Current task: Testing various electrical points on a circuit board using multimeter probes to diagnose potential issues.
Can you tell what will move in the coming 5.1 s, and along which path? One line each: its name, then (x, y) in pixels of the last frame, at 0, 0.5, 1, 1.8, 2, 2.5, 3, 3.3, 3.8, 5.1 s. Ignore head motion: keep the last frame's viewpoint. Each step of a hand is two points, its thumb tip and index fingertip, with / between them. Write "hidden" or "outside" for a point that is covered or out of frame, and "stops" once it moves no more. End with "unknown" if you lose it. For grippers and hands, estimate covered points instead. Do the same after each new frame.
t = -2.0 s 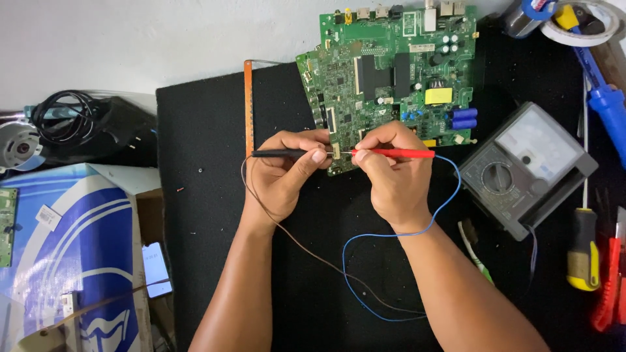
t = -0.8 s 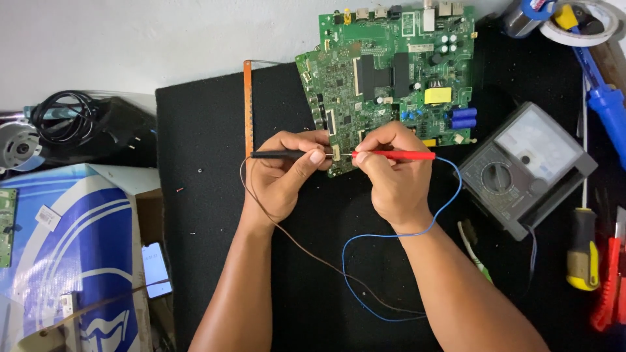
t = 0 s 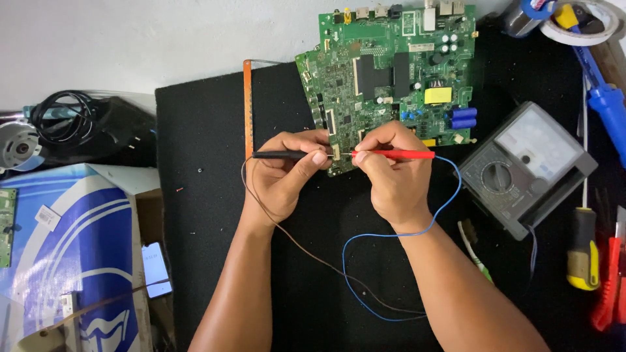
small green circuit board: (347, 110) (346, 110) (347, 110) (347, 110) (348, 110) (347, 112) (347, 111) (347, 110) (347, 110) (331, 111)
left hand: (324, 154)/(320, 149) (324, 152)/(320, 147) (324, 153)/(320, 146) (321, 156)/(317, 153) (323, 156)/(319, 152) (324, 156)/(320, 152) (325, 154)/(321, 151) (326, 155)/(322, 150) (323, 153)/(319, 148) (315, 150)/(305, 133)

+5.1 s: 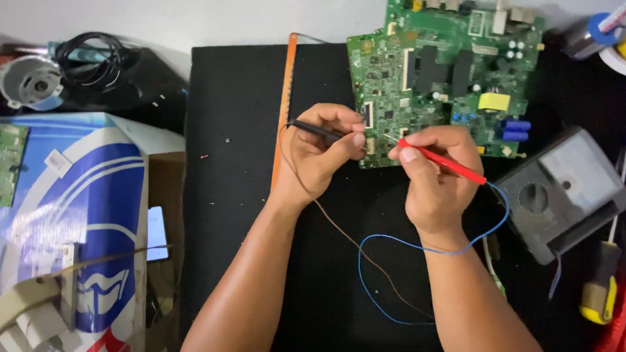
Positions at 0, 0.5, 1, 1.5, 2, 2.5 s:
red multimeter probe: (440, 161) (433, 160) (425, 154) (422, 151) (430, 155) (430, 153)
right hand: (406, 145)/(414, 142) (403, 143)/(410, 141) (396, 139)/(406, 136) (395, 137)/(404, 133) (405, 137)/(410, 133) (405, 136)/(410, 132)

